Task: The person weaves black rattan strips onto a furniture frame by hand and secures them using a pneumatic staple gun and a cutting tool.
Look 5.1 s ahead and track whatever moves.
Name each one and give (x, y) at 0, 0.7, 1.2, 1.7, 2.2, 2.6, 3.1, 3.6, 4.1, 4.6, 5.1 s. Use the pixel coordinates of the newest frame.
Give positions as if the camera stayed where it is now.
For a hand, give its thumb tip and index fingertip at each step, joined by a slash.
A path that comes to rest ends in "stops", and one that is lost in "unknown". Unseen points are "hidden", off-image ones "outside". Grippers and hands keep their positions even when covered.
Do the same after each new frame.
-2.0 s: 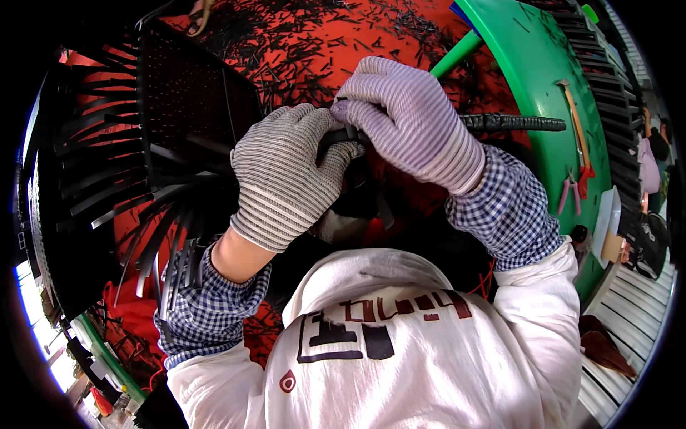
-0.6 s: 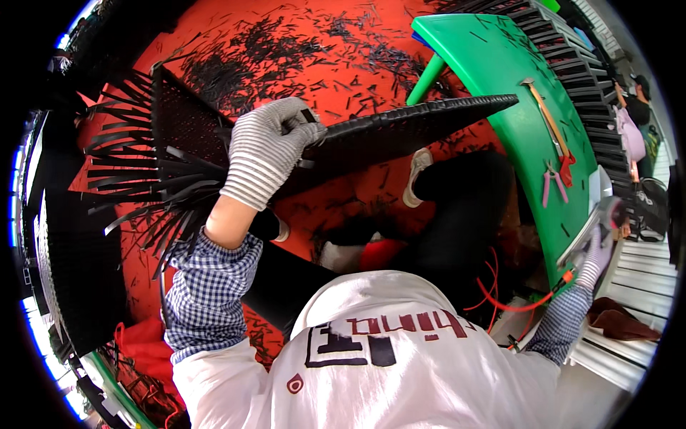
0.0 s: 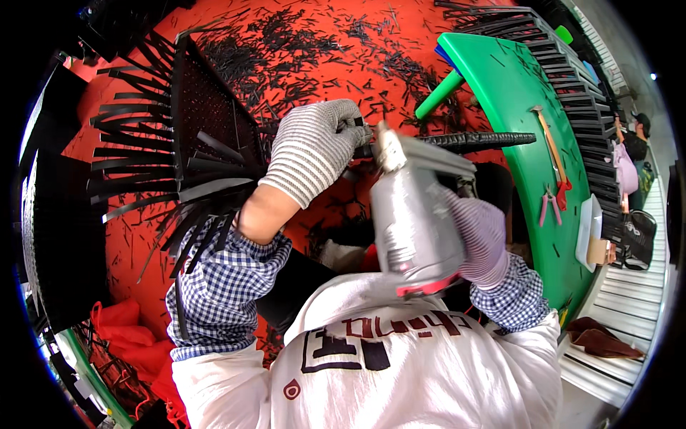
black woven rattan chair frame: (263, 156) (268, 155) (273, 153) (359, 155) (376, 155) (385, 149) (364, 135) (330, 135) (353, 143) (355, 149) (325, 149)
gray pneumatic staple gun: (418, 209) (402, 220) (401, 219) (526, 203) (570, 248) stops
pink-handled snips: (549, 204) (549, 204) (549, 204) (549, 204) (549, 204) (542, 201) (477, 141) (416, 140) (555, 135) (558, 191) (558, 191)
left hand: (359, 130)/(354, 127) (367, 124)/(358, 121) (369, 122)/(357, 121) (357, 121)/(344, 119) (327, 145)/(315, 135) (325, 149)/(317, 127) (380, 146)/(367, 126) (376, 150)/(358, 125) (364, 148)/(361, 128) (362, 156)/(365, 134) (365, 160)/(370, 133)
right hand: (426, 233)/(432, 181) (421, 236)/(414, 203) (421, 232)/(414, 198) (522, 219)/(539, 203) (546, 215)/(566, 211) (530, 203)/(543, 197) (462, 157)/(462, 115) (421, 152)/(411, 116) (538, 135)/(557, 120) (515, 145)/(521, 131) (394, 167)/(389, 149)

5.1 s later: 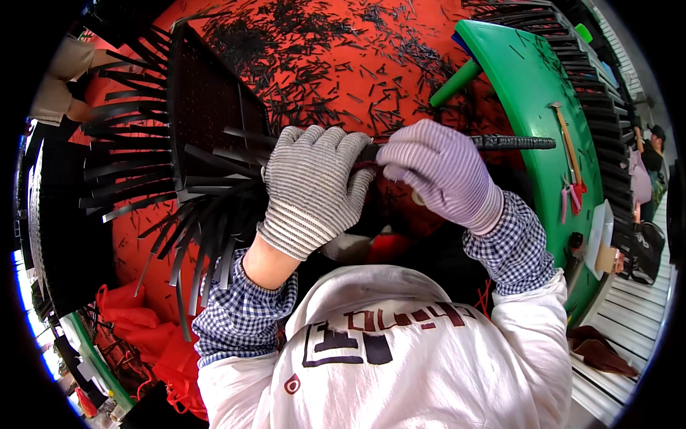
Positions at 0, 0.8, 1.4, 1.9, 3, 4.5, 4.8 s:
black woven rattan chair frame: (311, 159) (319, 169) (353, 166) (291, 153) (295, 168) (388, 167) (366, 168)
left hand: (357, 168)/(362, 138) (377, 177)/(361, 154) (359, 171)/(365, 141) (355, 169)/(365, 150) (370, 139)/(376, 136) (360, 142)/(357, 131) (372, 132)/(362, 127)
right hand: (388, 180)/(382, 159) (394, 162)/(397, 160) (347, 124)/(368, 128) (376, 201)/(367, 184) (397, 185)/(386, 172) (564, 263)/(577, 270) (561, 259)/(575, 258)

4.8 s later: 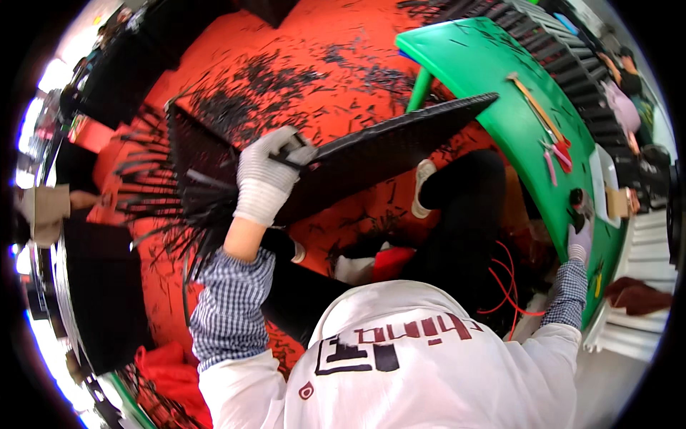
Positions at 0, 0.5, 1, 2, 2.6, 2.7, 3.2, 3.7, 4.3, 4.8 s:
black woven rattan chair frame: (316, 180) (315, 182) (301, 185) (307, 180) (320, 177) (326, 173) (342, 166) (347, 166) (321, 165) (297, 167)
gray pneumatic staple gun: (580, 209) (615, 182) (371, 191) (354, 221) (502, 181) (552, 179) (586, 222) stops
pink-handled snips: (553, 158) (553, 158) (553, 158) (553, 158) (553, 158) (553, 158) (553, 158) (538, 162) (481, 129) (342, 148)
left hand: (312, 150)/(304, 148) (303, 142)/(297, 144) (306, 148)/(298, 151) (309, 138)/(301, 143) (303, 135)/(295, 140) (304, 137)/(298, 139) (283, 165)/(270, 161) (285, 170)/(280, 161) (315, 177)/(295, 161) (320, 173)/(298, 152)
right hand: (572, 222)/(587, 215) (600, 181)/(598, 182) (402, 212)/(394, 161) (389, 229)/(369, 200) (505, 199)/(516, 171) (546, 201)/(561, 183) (565, 200)/(580, 188) (531, 167)/(546, 153) (485, 140)/(483, 104) (368, 155)/(343, 129)

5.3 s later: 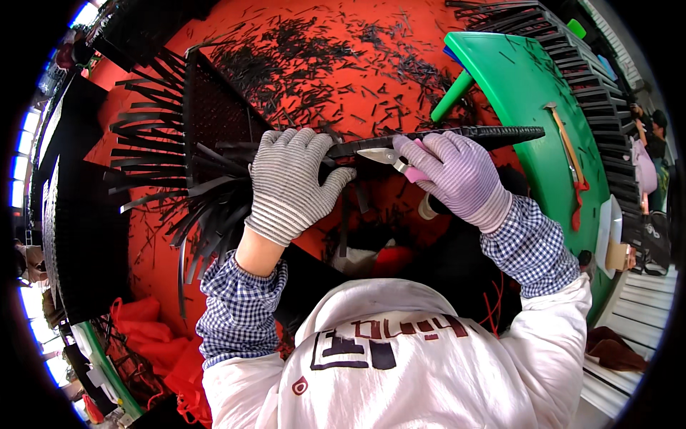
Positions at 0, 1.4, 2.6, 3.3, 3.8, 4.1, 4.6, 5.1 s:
black woven rattan chair frame: (327, 156) (322, 173) (306, 194) (304, 195) (316, 177) (322, 171) (333, 167) (332, 172)
pink-handled snips: (399, 163) (557, 185) stops
left hand: (347, 168)/(330, 138) (313, 133)/(321, 111) (353, 197)/(343, 178) (353, 201)/(340, 182) (355, 218)/(338, 202) (345, 214)/(326, 208) (329, 192)/(324, 191) (352, 213)/(317, 206)
right hand: (411, 173)/(401, 135) (417, 171)/(411, 145) (360, 189)/(361, 177) (359, 201)/(365, 183) (395, 218)/(406, 181) (400, 215)/(402, 190) (417, 198)/(408, 182) (398, 234)/(402, 187)

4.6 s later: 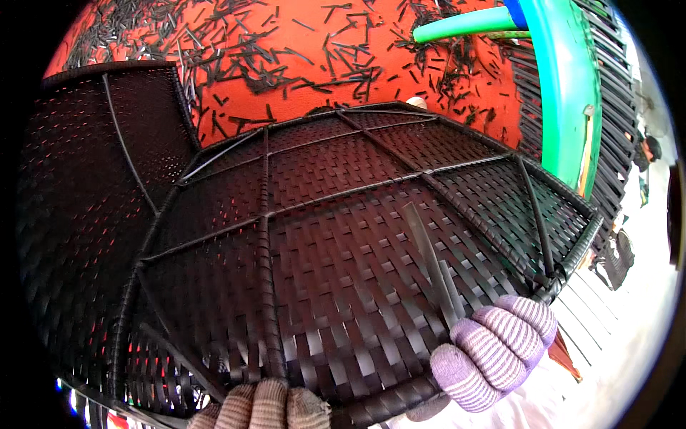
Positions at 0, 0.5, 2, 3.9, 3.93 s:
black woven rattan chair frame: (273, 257) (276, 281) (238, 359) (271, 356) (265, 355)
left hand: (301, 389)/(290, 384) (344, 403)/(280, 386) (311, 349)/(286, 346) (343, 318)/(375, 259) (341, 319)/(370, 253)
right hand: (438, 355)/(435, 352) (401, 396)/(422, 354) (305, 392)/(328, 348) (387, 337)/(385, 346) (386, 334)/(380, 347)

